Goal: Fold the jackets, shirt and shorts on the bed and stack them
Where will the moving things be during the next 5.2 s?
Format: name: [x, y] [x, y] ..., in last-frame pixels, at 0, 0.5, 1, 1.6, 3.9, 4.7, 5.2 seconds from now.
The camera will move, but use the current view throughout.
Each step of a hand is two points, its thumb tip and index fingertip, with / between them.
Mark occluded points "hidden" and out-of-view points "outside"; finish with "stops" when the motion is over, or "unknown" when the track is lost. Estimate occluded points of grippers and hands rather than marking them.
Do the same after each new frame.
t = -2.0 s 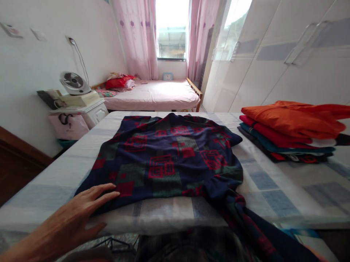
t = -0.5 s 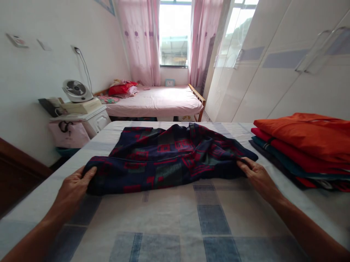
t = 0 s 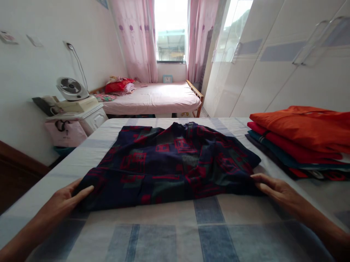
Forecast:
right hand: [255, 180]/[249, 178] [249, 187]/[246, 182] [250, 187]/[245, 181] [221, 157]/[221, 160] [224, 166]/[221, 168] [227, 167]/[223, 166] [235, 171]/[228, 171]

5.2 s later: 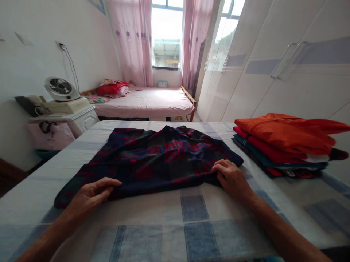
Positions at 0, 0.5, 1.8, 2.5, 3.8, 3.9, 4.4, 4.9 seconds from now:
left hand: [113, 185]/[118, 184] [129, 194]/[133, 178] [131, 152]/[129, 153] [116, 165]/[118, 155] [119, 124]/[120, 128] [118, 124]/[118, 128] [110, 121]/[109, 122] [89, 161]/[96, 160]
right hand: [220, 171]/[214, 172] [229, 174]/[222, 172] [207, 165]/[204, 165] [186, 154]/[184, 152] [187, 122]/[188, 125] [188, 124]/[189, 126] [191, 119]/[191, 119] [208, 150]/[205, 146]

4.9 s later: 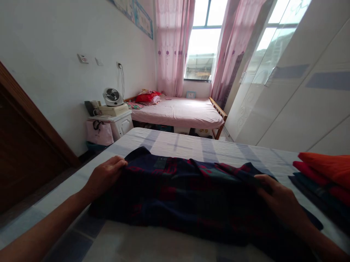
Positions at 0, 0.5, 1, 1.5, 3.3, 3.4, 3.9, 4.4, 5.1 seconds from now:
navy shirt with red and green pattern: [189, 198] [189, 198] [184, 195] [182, 197] [188, 197] [189, 199] [179, 189] [186, 195] [185, 194]
left hand: [123, 171]/[128, 170] [146, 160]/[152, 156] [143, 149]/[141, 152] [144, 154]/[145, 150] [142, 167]/[144, 162] [141, 168]/[144, 163] [221, 232]/[216, 197] unknown
right hand: [256, 190]/[251, 183] [234, 174]/[230, 167] [231, 177]/[227, 172] [231, 170]/[225, 168] [255, 169]/[251, 167] [257, 169]/[253, 167] [254, 187]/[244, 183] [256, 186]/[245, 183] [247, 168]/[244, 173]

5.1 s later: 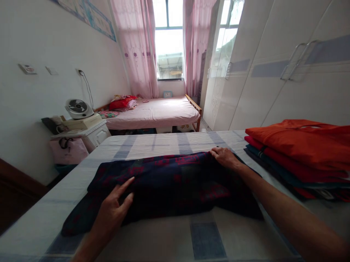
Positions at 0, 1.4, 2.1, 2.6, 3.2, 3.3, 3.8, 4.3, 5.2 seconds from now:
navy shirt with red and green pattern: [161, 186] [161, 185] [166, 182] [144, 181] [136, 189] [136, 187] [164, 168] [184, 196] [180, 197]
left hand: [134, 190]/[132, 176] [141, 198]/[142, 182] [193, 190]/[189, 175] [159, 175]/[172, 173] [83, 224]/[91, 220] [92, 210]/[96, 210] [123, 155]/[133, 151] [150, 175]/[146, 179] [149, 181]/[143, 183]
right hand: [211, 150]/[211, 154] [243, 169]/[249, 165] [236, 173]/[237, 174] [156, 131]/[158, 125] [153, 154]/[158, 154] [151, 158]/[157, 160] [183, 149]/[181, 150] [215, 172]/[215, 168] [200, 163]/[198, 156]

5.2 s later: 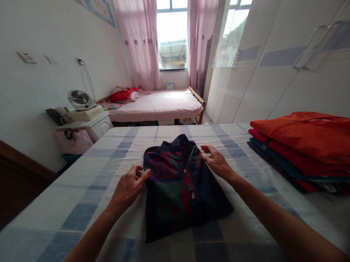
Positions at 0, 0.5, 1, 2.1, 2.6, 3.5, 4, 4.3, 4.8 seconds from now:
navy shirt with red and green pattern: [182, 186] [180, 188] [180, 188] [174, 182] [226, 106] [324, 129] stops
left hand: [152, 170]/[146, 172] [147, 192]/[145, 189] [161, 175]/[161, 163] [150, 168]/[153, 160] [145, 168]/[147, 160] [146, 167]/[149, 163] [149, 167]/[152, 165] stops
right hand: [202, 155]/[200, 148] [197, 167]/[192, 157] [197, 159]/[195, 151] [193, 181]/[189, 178] [293, 76]/[279, 83] [241, 155]/[236, 142] [227, 163]/[221, 158] stops

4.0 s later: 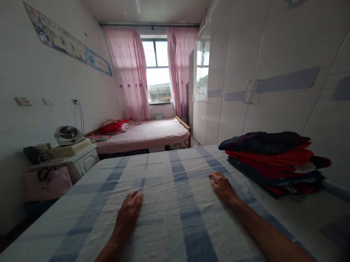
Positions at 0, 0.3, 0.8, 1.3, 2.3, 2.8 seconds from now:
right hand: [213, 181]/[208, 177] [213, 181]/[208, 177] [213, 180]/[208, 178] [213, 180]/[208, 177] [213, 182]/[208, 178] [249, 135]/[251, 129]

